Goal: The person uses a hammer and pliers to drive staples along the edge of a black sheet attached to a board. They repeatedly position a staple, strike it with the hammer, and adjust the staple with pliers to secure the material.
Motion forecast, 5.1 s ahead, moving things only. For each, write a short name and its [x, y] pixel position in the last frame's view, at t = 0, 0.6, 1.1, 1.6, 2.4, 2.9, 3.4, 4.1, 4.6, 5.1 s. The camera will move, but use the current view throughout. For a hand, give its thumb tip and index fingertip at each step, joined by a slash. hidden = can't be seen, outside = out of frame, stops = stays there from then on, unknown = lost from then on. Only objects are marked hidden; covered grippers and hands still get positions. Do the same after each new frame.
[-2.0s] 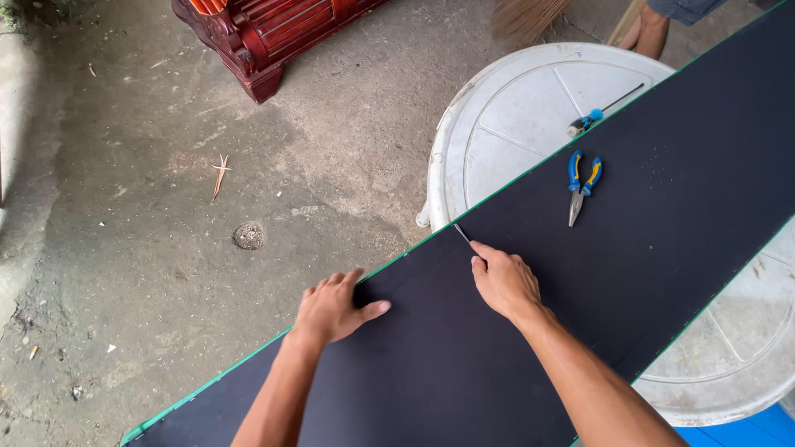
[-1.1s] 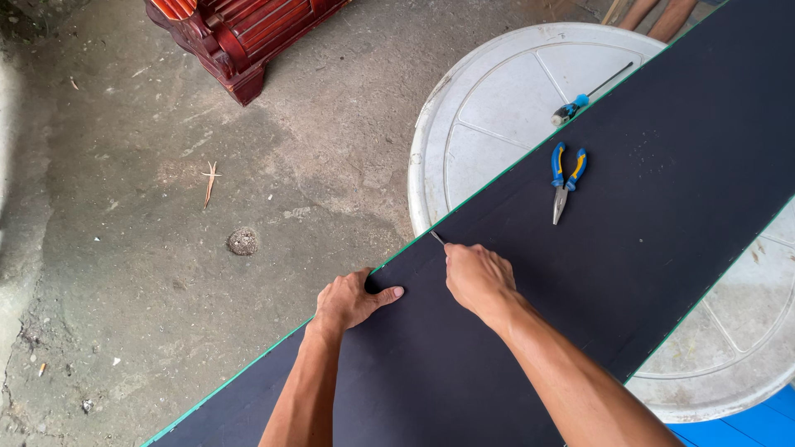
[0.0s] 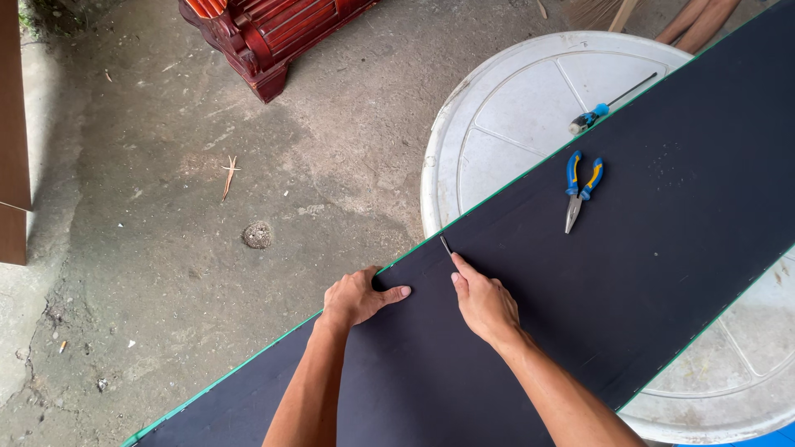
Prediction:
orange and black handled screwdriver: [458, 263] [455, 268] [450, 276] [467, 272] [455, 215] [468, 222] [459, 224] [457, 231] [472, 242] [488, 235]
left hand: [413, 295]/[386, 282] [421, 271]/[413, 249] [415, 260]/[408, 257] [401, 245]/[395, 235] [444, 262]/[427, 230] [452, 266]/[434, 233] [450, 271]/[434, 238] [444, 277]/[428, 244] [455, 273]/[438, 241] [465, 275]/[449, 241]
right hand: [455, 273]/[457, 253] [450, 282]/[456, 257] [445, 285]/[452, 263] [462, 278]/[462, 257] [461, 220]/[459, 218] [473, 230]/[465, 217] [460, 236]/[455, 227] [456, 240]/[456, 226] [464, 239]/[466, 238] [489, 244]/[482, 233]

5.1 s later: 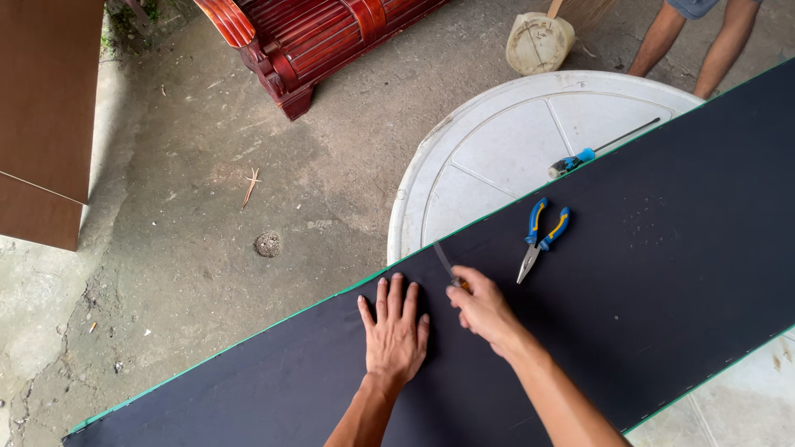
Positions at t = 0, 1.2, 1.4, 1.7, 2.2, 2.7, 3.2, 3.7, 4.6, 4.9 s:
orange and black handled screwdriver: [456, 279] [475, 251] [478, 254] [483, 271] [479, 259] [475, 271] [481, 272] [475, 278] [503, 254] [499, 247]
left hand: [427, 318]/[415, 283] [486, 313]/[481, 275] [495, 321]/[489, 283] [497, 329]/[488, 285] [491, 324]/[483, 284] [490, 334]/[481, 292] [497, 334]/[489, 292] [492, 337]/[479, 291] [488, 328]/[474, 288] [488, 327]/[475, 287]
right hand: [454, 289]/[452, 275] [474, 249]/[477, 245] [477, 259]/[481, 262] [481, 287]/[482, 266] [481, 265]/[480, 256] [474, 289]/[474, 265] [480, 283]/[479, 260] [475, 270]/[471, 252] [505, 264]/[504, 251] [500, 251]/[501, 250]

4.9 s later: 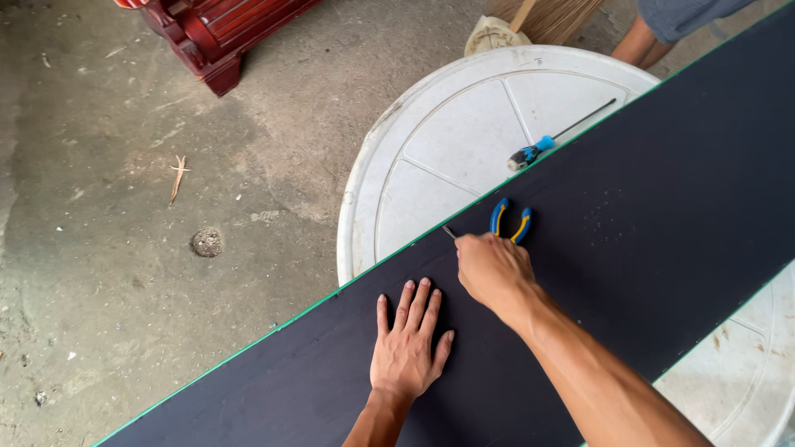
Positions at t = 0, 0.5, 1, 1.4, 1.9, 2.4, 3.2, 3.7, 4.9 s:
blue and yellow needle-nose pliers: [507, 231] [507, 231] [507, 231] [507, 231] [506, 258] [509, 370] stops
orange and black handled screwdriver: [461, 243] [459, 259] [458, 250] [460, 270] [491, 259] [526, 234] [495, 227] [498, 236] [518, 233]
right hand: [462, 248]/[462, 246] [457, 274]/[459, 254] [454, 262]/[455, 244] [454, 269]/[467, 246] [492, 270]/[492, 252] [526, 243]/[530, 220] [503, 236]/[502, 238] [498, 253]/[498, 232] [517, 246]/[516, 226]

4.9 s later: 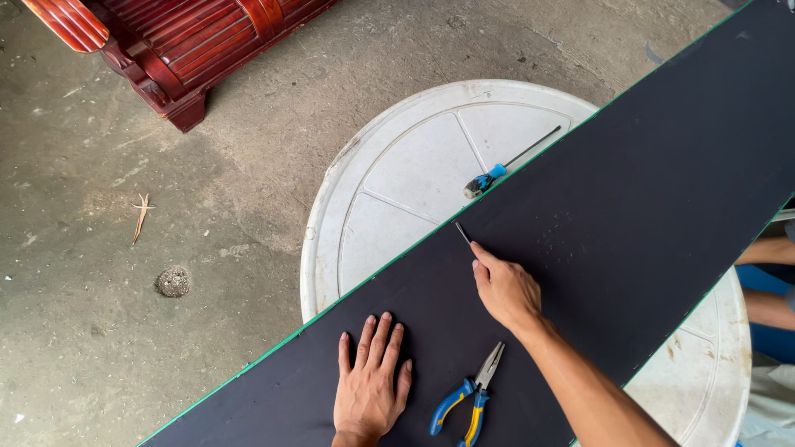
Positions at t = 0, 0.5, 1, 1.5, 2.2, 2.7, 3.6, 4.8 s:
orange and black handled screwdriver: [477, 251] [469, 245] [479, 239] [470, 236] [468, 231] [464, 230] [459, 236] [487, 210]
left hand: [408, 362]/[397, 324] [402, 368]/[391, 328] [406, 364]/[396, 326] [406, 367]/[395, 326] [399, 360]/[389, 318] [389, 362]/[381, 322] [395, 360]/[385, 319] [487, 295]/[482, 259]
right hand: [477, 263]/[476, 244] [471, 257]/[469, 242] [482, 244]/[477, 232] [471, 240]/[474, 238] [470, 243]/[465, 225] [469, 238]/[463, 229] [459, 253]/[457, 231] [495, 217]/[493, 222]

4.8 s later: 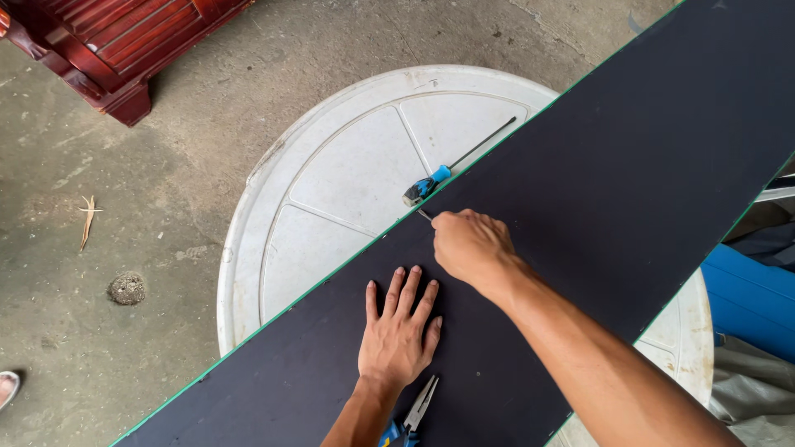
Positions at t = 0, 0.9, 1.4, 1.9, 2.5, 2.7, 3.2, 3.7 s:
orange and black handled screwdriver: [437, 223] [449, 233] [472, 206] [466, 202] [474, 196] [470, 198] [473, 228] [476, 214]
right hand: [445, 233]/[445, 236] [448, 231]/[441, 219] [476, 211]/[470, 202] [471, 204]/[470, 212] [479, 197]/[473, 196] [472, 197]/[471, 201] [476, 240]/[472, 222] [474, 227]/[470, 204]

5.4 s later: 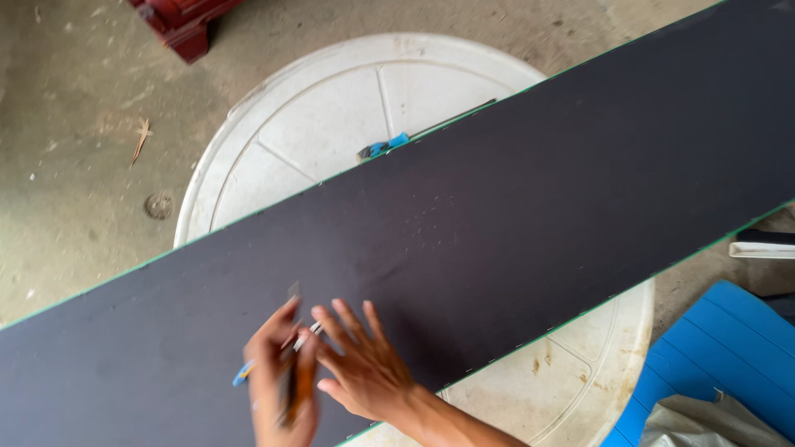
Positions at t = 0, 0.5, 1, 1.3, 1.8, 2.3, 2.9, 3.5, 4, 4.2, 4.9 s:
blue and yellow needle-nose pliers: [267, 360] [303, 356] [617, 308] outside outside [774, 122] outside outside outside outside outside
orange and black handled screwdriver: [293, 366] [446, 364] [573, 362] [640, 361] [770, 310] [607, 125] [584, 2] [587, 4] [591, 1] outside [537, 52]
right hand: [324, 385]/[310, 333] [332, 353]/[335, 346] [602, 308]/[591, 301] outside outside/[774, 234] [750, 142]/[706, 144] [664, 15]/outside outside outside outside outside

